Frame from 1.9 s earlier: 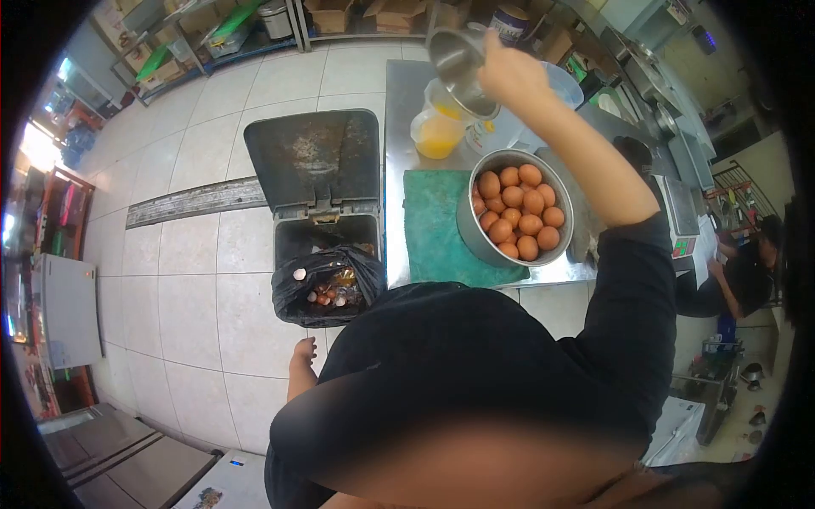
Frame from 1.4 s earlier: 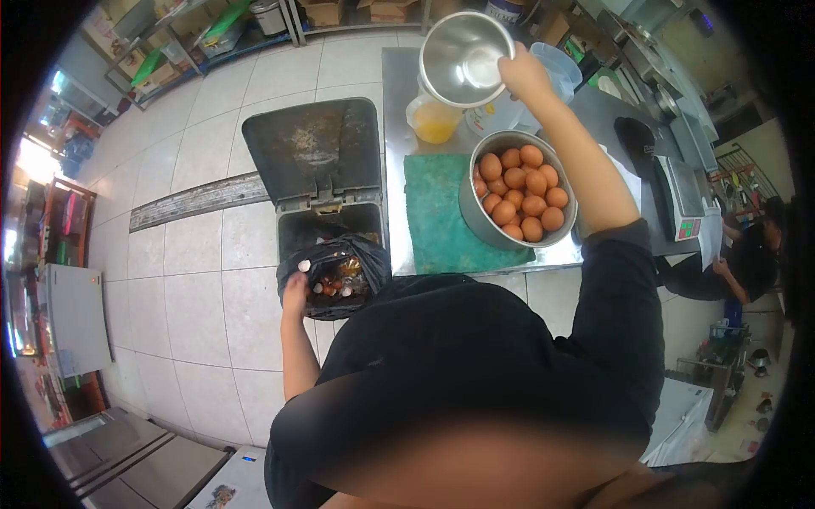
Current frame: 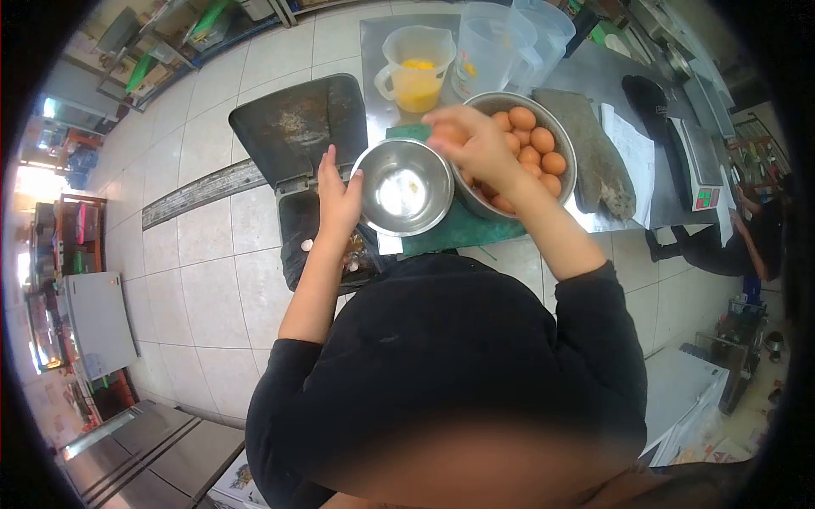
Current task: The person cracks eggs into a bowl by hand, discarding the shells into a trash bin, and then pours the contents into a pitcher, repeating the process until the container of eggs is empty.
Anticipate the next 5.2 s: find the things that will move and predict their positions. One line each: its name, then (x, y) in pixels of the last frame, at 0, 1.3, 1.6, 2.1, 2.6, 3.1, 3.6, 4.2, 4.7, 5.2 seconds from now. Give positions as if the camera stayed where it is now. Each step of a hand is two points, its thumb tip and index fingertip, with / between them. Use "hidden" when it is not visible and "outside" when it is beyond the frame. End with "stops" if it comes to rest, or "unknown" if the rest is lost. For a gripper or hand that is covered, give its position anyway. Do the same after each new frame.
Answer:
brown egg: (448, 134) (401, 168) (388, 171) (324, 238) hidden hidden hidden hidden hidden hidden
brown egg: hidden hidden hidden hidden (460, 122) (416, 164) (408, 168) (393, 174) (314, 218) hidden
left hand: (357, 169)/(329, 144) (401, 178)/(389, 172) (386, 192)/(376, 168) (329, 233)/(304, 213) (350, 189)/(333, 160) (416, 174)/(407, 148) (399, 179)/(390, 166) (384, 181)/(382, 163) (315, 218)/(317, 195) (319, 221)/(294, 198)
right hand: (433, 138)/(430, 116) (405, 176)/(397, 159) (417, 166)/(395, 155) (487, 162)/(488, 158) (452, 118)/(439, 109) (400, 142)/(399, 159) (410, 176)/(397, 156) (409, 172)/(386, 160) (453, 119)/(441, 94) (490, 169)/(480, 159)

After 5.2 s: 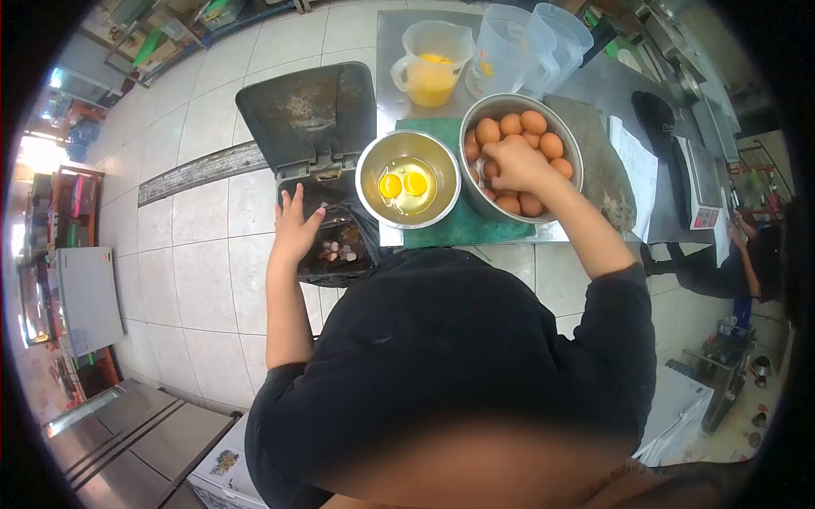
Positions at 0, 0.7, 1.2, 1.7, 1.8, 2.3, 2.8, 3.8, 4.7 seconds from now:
brown egg: (493, 167) (450, 150) (412, 175) (403, 164) (404, 165) (412, 158) (385, 158) hidden hidden
brown egg: hidden hidden hidden hidden hidden hidden hidden (488, 158) (452, 151)
left hand: (322, 207)/(298, 182) (387, 164)/(381, 127) (414, 185)/(409, 157) (395, 165)/(402, 175) (396, 164)/(404, 172) (396, 168)/(390, 157) (398, 158)/(392, 135) (338, 204)/(320, 173) (409, 159)/(399, 126)
right hand: (498, 169)/(489, 158) (440, 153)/(439, 145) (395, 156)/(394, 172) (401, 177)/(395, 156) (401, 179)/(396, 158) (422, 167)/(402, 151) (398, 181)/(371, 134) (484, 159)/(480, 145) (442, 156)/(438, 149)

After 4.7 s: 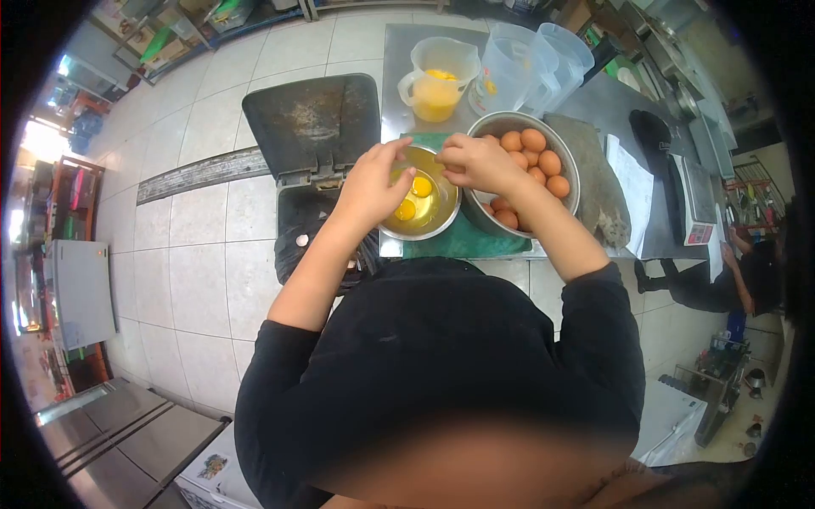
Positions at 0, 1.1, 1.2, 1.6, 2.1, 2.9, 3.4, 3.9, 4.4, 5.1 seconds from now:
brown egg: (455, 165) (412, 174) (412, 174) (414, 176) (416, 172) (353, 181) hidden hidden hidden hidden
brown egg: hidden hidden hidden hidden hidden hidden hidden hidden (495, 148) (416, 164)
left hand: (414, 172)/(405, 139) (411, 176)/(400, 175) (406, 174)/(399, 172) (409, 177)/(415, 185) (405, 172)/(406, 171) (315, 182)/(313, 162) (299, 247)/(286, 229) (319, 229)/(310, 212) (330, 205)/(329, 184) (416, 168)/(416, 147)
right hand: (445, 171)/(441, 163) (408, 175)/(409, 169) (411, 174)/(408, 167) (415, 185)/(410, 168) (417, 181)/(410, 162) (361, 195)/(350, 167) (501, 149)/(502, 141) (554, 182)/(555, 176) (510, 144)/(486, 129) (419, 151)/(415, 135)

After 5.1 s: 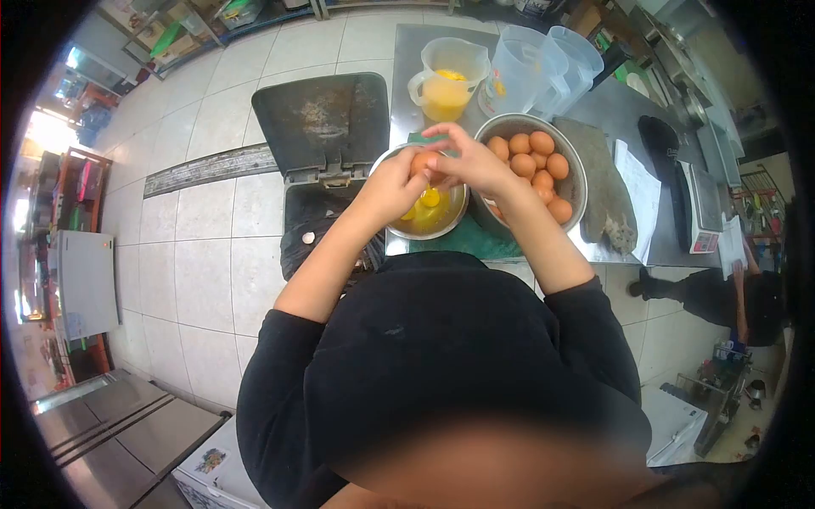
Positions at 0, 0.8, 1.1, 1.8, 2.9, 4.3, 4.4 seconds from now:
brown egg: (424, 164) (429, 154) (355, 186) hidden hidden hidden hidden
brown egg: hidden hidden hidden (512, 135) (427, 170) (314, 236) hidden
left hand: (424, 168)/(424, 147) (395, 169)/(390, 144) (372, 189)/(372, 173) (397, 164)/(384, 129) (418, 172)/(426, 178) (329, 230)/(301, 201) (328, 222)/(298, 196)
right hand: (428, 151)/(424, 135) (438, 170)/(422, 145) (457, 185)/(448, 148) (515, 121)/(505, 111) (427, 180)/(413, 161) (545, 161)/(557, 151) (551, 166)/(561, 148)

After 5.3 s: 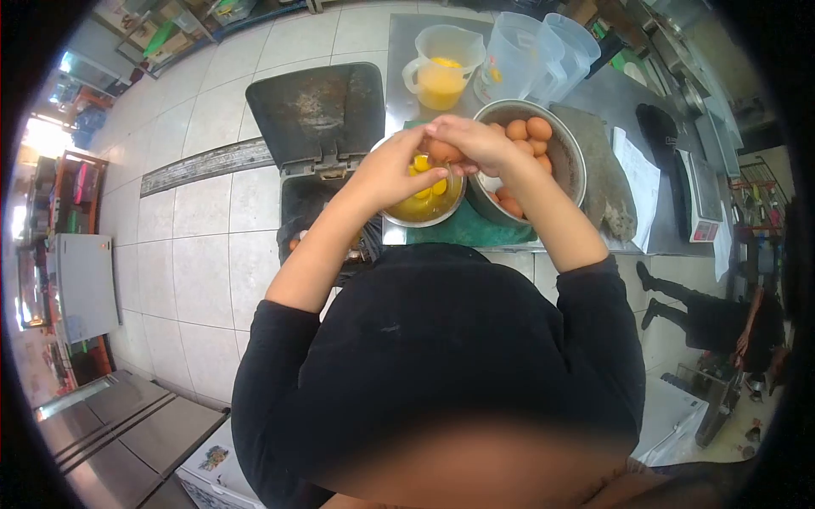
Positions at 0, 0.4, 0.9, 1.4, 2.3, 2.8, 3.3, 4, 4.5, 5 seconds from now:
brown egg: (443, 150) (422, 158) (420, 166) (419, 163) (424, 157) (401, 155) hidden hidden hidden hidden
brown egg: hidden hidden hidden hidden hidden hidden (534, 180) (458, 133) (422, 145) (419, 159)
left hand: (435, 164)/(426, 127) (411, 159)/(416, 163) (412, 164)/(418, 172) (413, 161)/(419, 163) (410, 165)/(410, 154) (410, 149)/(413, 139) (326, 215)/(301, 193) (418, 160)/(417, 124) (414, 143)/(423, 144) (412, 156)/(414, 144)
right hand: (428, 128)/(427, 132) (417, 172)/(416, 148) (418, 176)/(415, 156) (417, 172)/(414, 151) (430, 168)/(417, 151) (405, 169)/(386, 129) (529, 190)/(528, 173) (442, 132)/(442, 129) (422, 157)/(419, 134) (419, 168)/(413, 149)

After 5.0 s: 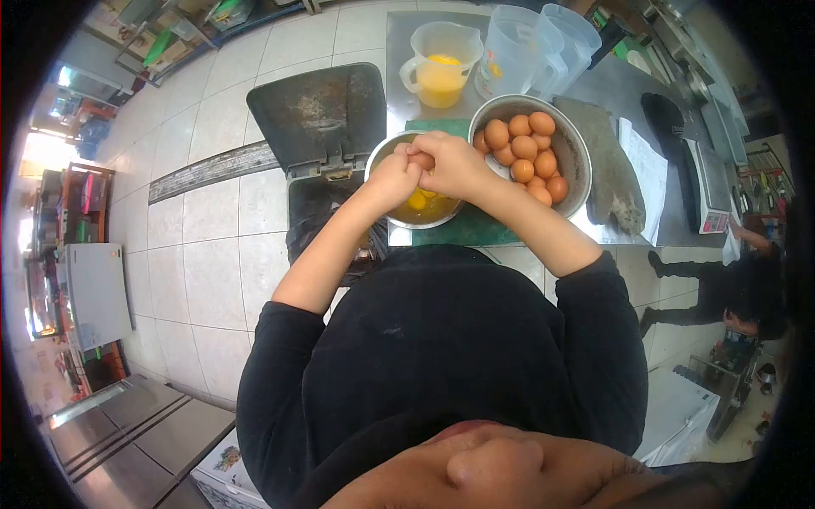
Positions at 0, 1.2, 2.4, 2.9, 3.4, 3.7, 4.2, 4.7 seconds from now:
brown egg: (420, 159) (331, 240) hidden hidden hidden hidden hidden hidden
brown egg: hidden (534, 200) (420, 155) (424, 158) (392, 157) (330, 220) hidden hidden
brown egg: hidden hidden hidden hidden hidden hidden (517, 148) (463, 145)
left hand: (413, 157)/(415, 145) (328, 223)/(297, 206) (408, 157)/(412, 159) (412, 166)/(406, 155) (400, 149)/(409, 141) (341, 218)/(323, 193) (336, 194)/(314, 166) (415, 163)/(413, 124)
right hand: (419, 170)/(413, 151) (531, 201)/(525, 193) (416, 170)/(413, 142) (430, 173)/(413, 148) (409, 178)/(377, 137) (515, 159)/(503, 148) (526, 147)/(513, 129) (448, 149)/(445, 135)

